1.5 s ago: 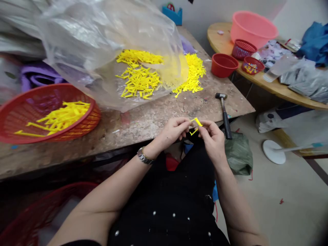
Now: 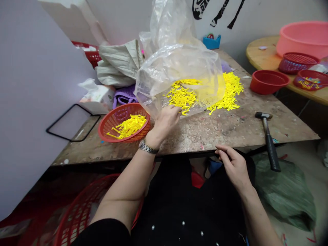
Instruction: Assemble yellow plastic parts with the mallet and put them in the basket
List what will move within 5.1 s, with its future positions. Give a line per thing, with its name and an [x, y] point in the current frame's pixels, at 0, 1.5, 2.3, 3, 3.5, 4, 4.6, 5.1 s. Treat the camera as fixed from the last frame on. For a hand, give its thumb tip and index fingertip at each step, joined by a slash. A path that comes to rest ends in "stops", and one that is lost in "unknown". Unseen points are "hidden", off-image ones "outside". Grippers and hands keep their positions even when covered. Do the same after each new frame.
yellow L-shaped plastic part: hidden [215, 140] [203, 129] [201, 129] [202, 130] [202, 129] [208, 132] [211, 138]
yellow plastic pin: hidden hidden hidden hidden hidden [220, 111] [217, 130] [216, 142]
left hand: [179, 113]/[181, 114] [217, 142]/[213, 146] [207, 127]/[204, 129] [205, 127]/[202, 129] [206, 128]/[202, 130] [207, 128]/[202, 130] [213, 131]/[208, 132] [217, 139]/[213, 139]
right hand: [220, 151]/[216, 148] [217, 140]/[213, 137] [215, 122]/[212, 123] [217, 108]/[215, 109] [217, 108]/[215, 108] [226, 114]/[222, 115] [225, 137]/[220, 137] [221, 146]/[218, 148]

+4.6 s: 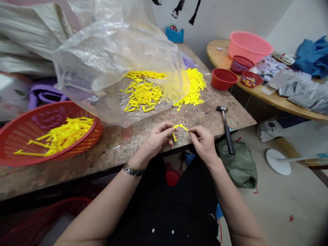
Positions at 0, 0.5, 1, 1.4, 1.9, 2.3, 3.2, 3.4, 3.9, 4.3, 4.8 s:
yellow L-shaped plastic part: [174, 131] [178, 137] [180, 140] [182, 142] [183, 144] [184, 144] [186, 145] stops
yellow plastic pin: [184, 128] [183, 139] [184, 143] [187, 144] [188, 144] [194, 140] [194, 143] [194, 143] [194, 145] stops
left hand: [179, 129]/[175, 131] [184, 136]/[181, 137] [184, 139]/[183, 140] [187, 142]/[185, 143] [188, 144]/[186, 144] [187, 143]/[187, 144] [190, 145]/[188, 147] [190, 145]/[188, 147] [190, 145]/[190, 147] stops
right hand: [191, 133]/[187, 134] [188, 143]/[186, 145] [186, 148]/[185, 148] [189, 146]/[188, 151] [188, 148]/[185, 149] [196, 145]/[191, 143] [197, 148]/[190, 141] [198, 148]/[191, 142] stops

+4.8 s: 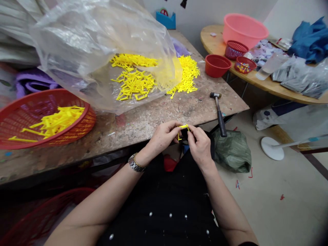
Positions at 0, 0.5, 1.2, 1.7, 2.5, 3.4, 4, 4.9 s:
mallet with black grip: [219, 113] [219, 113] [219, 113] [219, 113] [219, 113] [218, 119] [201, 129] [216, 124]
yellow L-shaped plastic part: [180, 130] [181, 130] [182, 132] [184, 127] [178, 114] [180, 115] stops
yellow plastic pin: [188, 128] [187, 128] [186, 131] [191, 130] [179, 118] stops
left hand: [183, 128]/[184, 130] [183, 128]/[184, 132] [182, 132]/[182, 137] [186, 133]/[186, 133] [174, 116]/[173, 119] [175, 117]/[175, 121] stops
right hand: [191, 132]/[185, 125] [190, 133]/[185, 126] [189, 137]/[184, 129] [192, 133]/[190, 127] [223, 121]/[224, 121] [218, 135]/[216, 130] [208, 146]/[206, 133] [215, 146]/[218, 128]

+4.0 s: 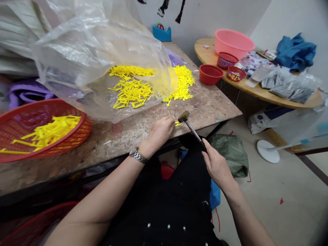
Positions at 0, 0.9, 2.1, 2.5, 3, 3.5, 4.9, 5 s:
mallet with black grip: [197, 135] [211, 131] [213, 129] [209, 118] [207, 117] stops
yellow L-shaped plastic part: [177, 122] [178, 121] [174, 118] [164, 117] hidden hidden hidden hidden
yellow plastic pin: [177, 125] [178, 125] [176, 124] [168, 125] hidden hidden hidden hidden
left hand: [173, 124]/[173, 127] [173, 123]/[173, 127] [169, 121]/[170, 127] [159, 122]/[160, 128] unknown
right hand: [204, 152]/[202, 139] [211, 152]/[213, 134] [212, 135]/[212, 128] [207, 123]/[206, 119] [205, 118]/[203, 114] [176, 108]/[173, 108] [177, 104]/[175, 105] [179, 104]/[177, 105]

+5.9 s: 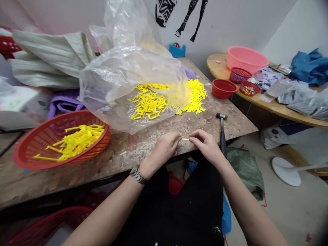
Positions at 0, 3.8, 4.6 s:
yellow plastic pin: [186, 139] [197, 150] [199, 164]
yellow L-shaped plastic part: hidden [200, 146] [196, 153]
left hand: [179, 138]/[179, 143] [203, 153]/[195, 145] [198, 154]/[196, 156]
right hand: [190, 139]/[190, 139] [192, 148]/[190, 150] [200, 163]/[194, 166]

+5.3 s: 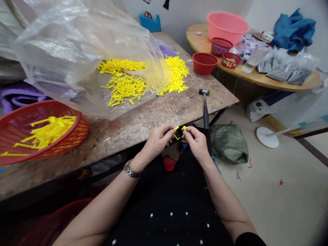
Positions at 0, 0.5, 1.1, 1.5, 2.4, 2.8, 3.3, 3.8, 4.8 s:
yellow L-shaped plastic part: [176, 132] [177, 133] [177, 133] [177, 134] [177, 135] [179, 136] [180, 136] [180, 135] [185, 138]
left hand: [176, 130]/[176, 135] [178, 132]/[178, 137] [176, 132]/[177, 137] [178, 133]/[178, 138] [177, 134]/[177, 140] [179, 136]/[178, 141] [181, 135]/[182, 139] [179, 135]/[180, 138] [185, 136]/[186, 141]
right hand: [184, 132]/[181, 133] [185, 133]/[179, 129] [185, 134]/[179, 129] [185, 134]/[179, 130] [185, 136]/[179, 132] [187, 138]/[180, 133] [188, 137]/[182, 132] [187, 137]/[182, 132] [192, 137]/[186, 133]

